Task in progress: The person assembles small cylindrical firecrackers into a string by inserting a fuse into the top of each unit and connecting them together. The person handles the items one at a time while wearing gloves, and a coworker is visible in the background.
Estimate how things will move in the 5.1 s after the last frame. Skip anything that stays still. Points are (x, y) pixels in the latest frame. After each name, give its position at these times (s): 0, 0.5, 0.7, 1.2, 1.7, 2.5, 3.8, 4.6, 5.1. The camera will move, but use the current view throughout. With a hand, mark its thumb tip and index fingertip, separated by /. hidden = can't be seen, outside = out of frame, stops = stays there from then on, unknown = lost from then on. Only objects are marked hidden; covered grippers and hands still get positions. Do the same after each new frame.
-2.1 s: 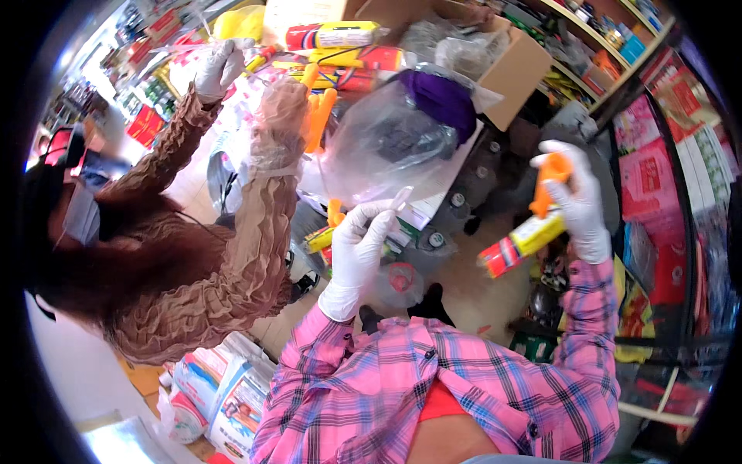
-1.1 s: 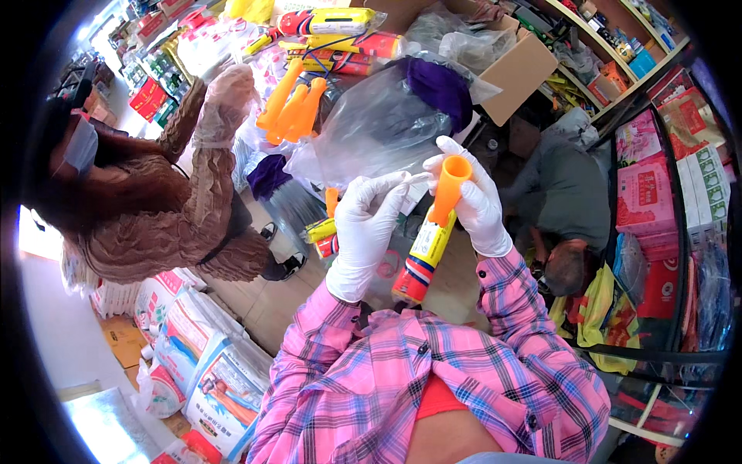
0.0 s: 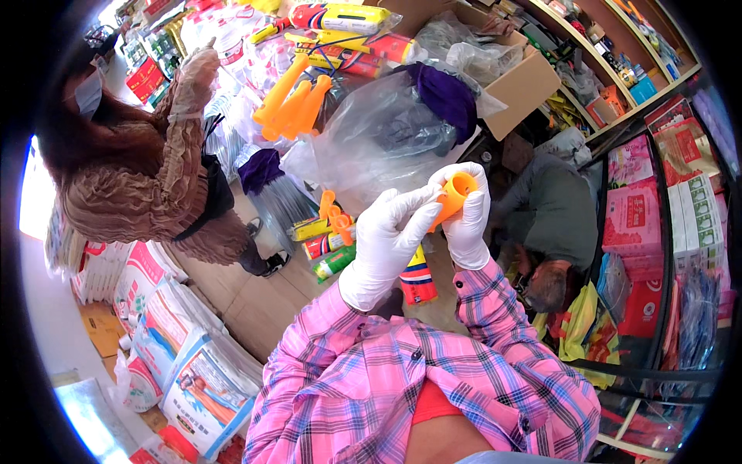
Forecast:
paint roller with orange handle and yellow-red sleeve: (427, 238) (426, 234) (428, 233) (434, 235) (420, 216) (405, 219) (454, 182) (360, 230) (352, 244)
strung bunch of orange-handled paint rollers: (328, 238) (330, 234) (330, 231) (334, 229) (328, 219) (312, 209) (358, 219) (346, 246) (325, 220)
left hand: (430, 208)/(430, 190) (432, 216)/(430, 200) (422, 216)/(425, 205) (427, 234)/(422, 217) (422, 236)/(419, 198) (416, 240)/(413, 200) (440, 268)/(462, 249) (361, 243)/(359, 225) (356, 257)/(350, 231)
right hand: (481, 196)/(452, 178) (474, 208)/(450, 184) (467, 216)/(446, 188) (463, 229)/(437, 197) (427, 218)/(408, 194) (427, 234)/(421, 220) (469, 316)/(473, 304) (439, 199)/(429, 205) (388, 230)/(380, 216)

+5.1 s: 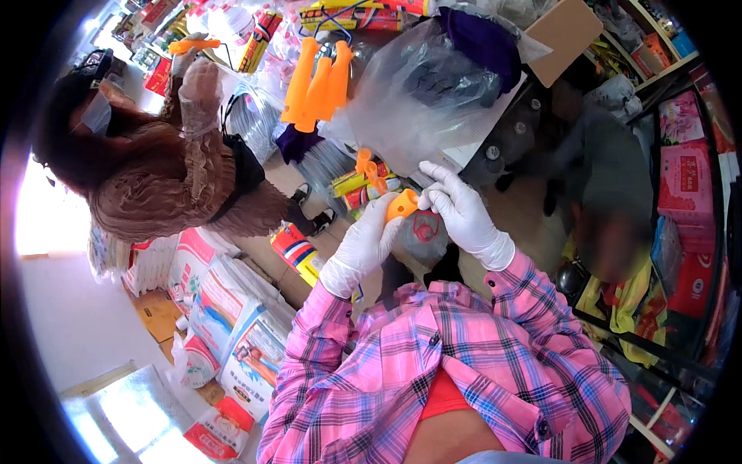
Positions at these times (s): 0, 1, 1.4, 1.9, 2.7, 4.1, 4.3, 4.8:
paint roller with orange handle and yellow-red sleeve: (397, 209) (410, 210) (401, 199) (392, 224) (351, 230) (346, 260) (347, 249) (335, 243)
strung bunch of orange-handled paint rollers: (365, 186) (360, 185) (353, 186) (347, 187) (334, 186) (376, 280) (376, 299) (356, 264)
thin white plastic cord: hidden hidden hidden hidden (341, 242) (311, 263) (286, 302) (267, 290)
left hand: (402, 223)/(393, 195) (413, 229)/(407, 191) (406, 211)/(399, 198) (386, 236)/(379, 231) (346, 248)/(338, 247) (281, 260)/(255, 220) (228, 316)/(202, 267) (214, 313)/(198, 267)
right hand: (435, 193)/(424, 178) (430, 210)/(422, 208) (409, 204)/(412, 200) (391, 229)/(381, 213) (357, 236)/(344, 224) (333, 241)/(333, 232) (351, 232)/(352, 219) (340, 239)/(331, 213)

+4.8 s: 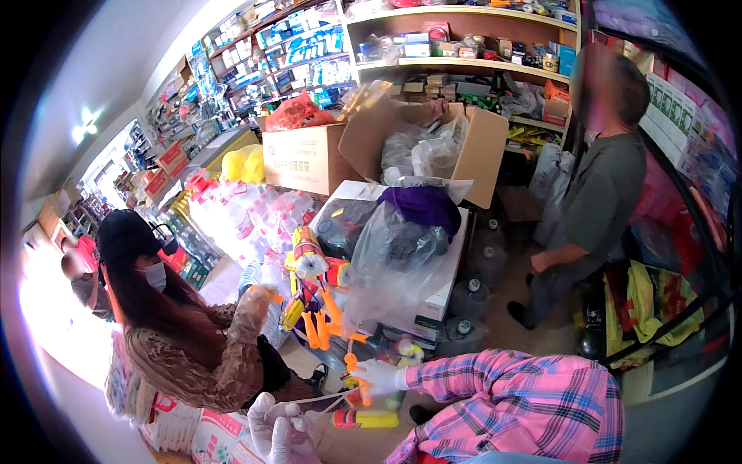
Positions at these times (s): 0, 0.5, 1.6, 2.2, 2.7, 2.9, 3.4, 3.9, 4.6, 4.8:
paint roller with orange handle and yellow-red sleeve: (362, 397) (356, 413) hidden hidden hidden hidden hidden hidden hidden hidden
paint roller with orange handle and yellow-red sleeve: hidden hidden (316, 376) (316, 376) (316, 376) (316, 376) (316, 376) (343, 369) (396, 343) (441, 322)
strung bunch of orange-handled paint rollers: (377, 377) (352, 394) (363, 406) (317, 449) (328, 453) (330, 457) (334, 437) (370, 426) (382, 378) (401, 367)
thin white plastic cord: (319, 404) (323, 408) (343, 438) outside outside outside (327, 463) hidden hidden hidden
left hand: (280, 420)/(265, 393) (290, 417)/(273, 390) (327, 461)/(328, 448) outside outside outside outside (345, 443)/(319, 425) (359, 337)/(353, 318) (426, 295)/(419, 269)
right hand: (365, 393)/(352, 374) (370, 398)/(358, 374) (371, 307)/(370, 277) (375, 382)/(378, 378) (437, 373)/(440, 370) (438, 379)/(441, 376) (403, 376)/(394, 357) (337, 352)/(329, 344) (413, 354)/(386, 341) (427, 357)/(401, 343)

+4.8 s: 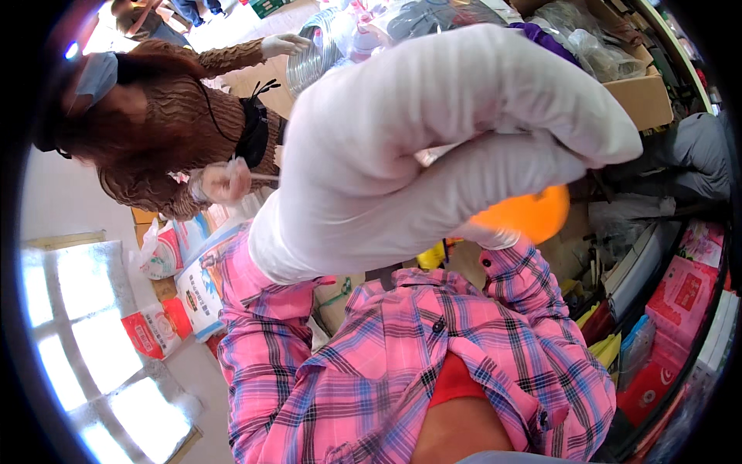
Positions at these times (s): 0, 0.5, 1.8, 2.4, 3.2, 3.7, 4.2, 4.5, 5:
paint roller with orange handle and yellow-red sleeve: (504, 218) (544, 217) (524, 214) (511, 186) (585, 172) (597, 210) (576, 213) (565, 214) (524, 211)
strung bunch of orange-handled paint rollers: (391, 215) (457, 218) (411, 192) (393, 156) (383, 133) (388, 136) (370, 161) (372, 174) (350, 176)
thin white plastic cord: hidden (535, 183) (487, 197) (484, 113) (424, 153) (509, 181) (520, 194) (512, 200) (416, 195)
left hand: (543, 164)/(571, 111) (531, 155)/(534, 143) (501, 163)/(506, 148) (488, 145)/(497, 149) (493, 173)/(498, 181) (502, 180)/(503, 185) (503, 191)/(511, 190) (500, 197)/(509, 192) (496, 208)/(502, 200)
right hand: (431, 216)/(418, 174) (512, 204)/(514, 202) (488, 190)/(489, 185) (477, 176)/(482, 167) (526, 154)/(521, 139) (535, 176)/(537, 170) (541, 188)/(546, 185) (529, 191)/(532, 181) (513, 192)/(515, 183)

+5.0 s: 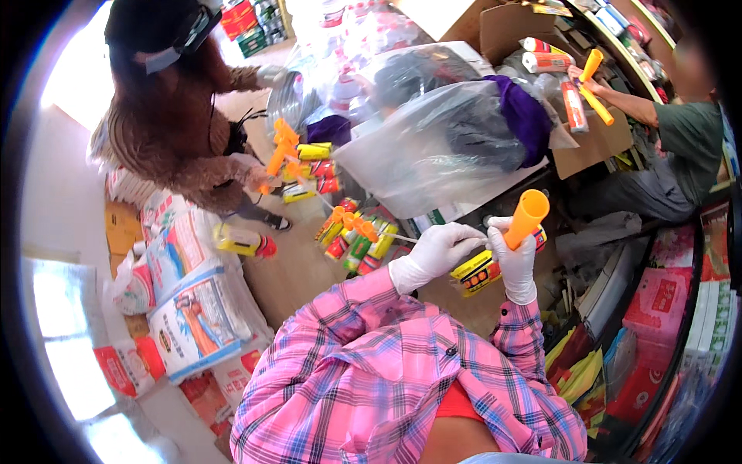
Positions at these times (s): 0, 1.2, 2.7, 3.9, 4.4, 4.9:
paint roller with orange handle and yellow-red sleeve: (508, 241) (500, 251) (474, 263) (430, 236) (423, 229) (415, 232)
strung bunch of orange-handled paint rollers: (342, 220) (355, 232) (360, 214) (346, 211) (326, 206) (321, 189)
thin white plastic cord: (403, 238) (405, 257) (393, 237) (386, 236) (382, 238) (451, 235)
left hand: (477, 245)/(482, 238) (458, 240)/(465, 234) (453, 225)/(455, 219) (458, 253)/(454, 225) (454, 250)/(449, 219) (451, 241)/(443, 222)
right hand: (491, 230)/(493, 222) (510, 249)/(504, 225) (478, 246)/(465, 264) (487, 250)/(484, 223) (463, 241)/(461, 233) (470, 232)/(466, 233)

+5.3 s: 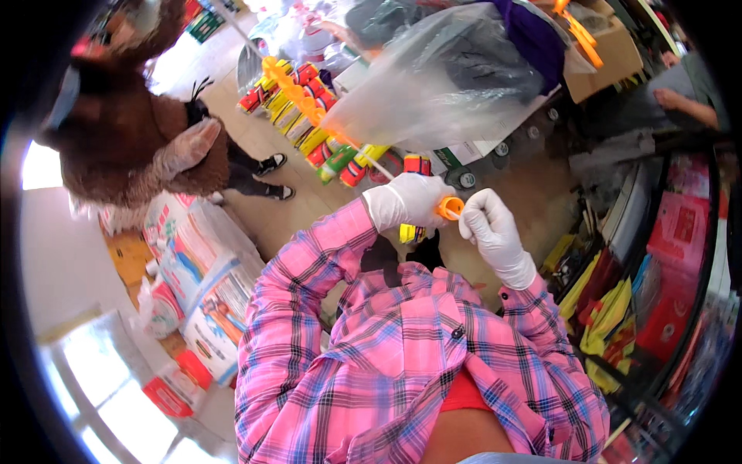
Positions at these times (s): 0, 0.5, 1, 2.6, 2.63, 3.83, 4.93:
paint roller with orange handle and yellow-red sleeve: (429, 204) (431, 223) (479, 255) (377, 208) (372, 206) (302, 254) (304, 252)
strung bunch of orange-handled paint rollers: (311, 122) (352, 155) (393, 184) (383, 246) (380, 243) (318, 221) (305, 217)
thin white plastic cord: (380, 169) hidden hidden (419, 317) (417, 313) (350, 261) (254, 232)
left hand: (442, 224)/(451, 205) (421, 253)/(436, 249) (450, 273)/(469, 280) (394, 260)/(422, 248) (390, 258)/(419, 244) (337, 264)/(340, 248) (328, 261)/(332, 243)
right hand: (466, 211)/(469, 215) (434, 261)/(440, 262) (473, 297)/(472, 299) (455, 292)/(456, 292) (451, 287)/(452, 287) (359, 250)/(358, 250) (336, 250)/(337, 242)

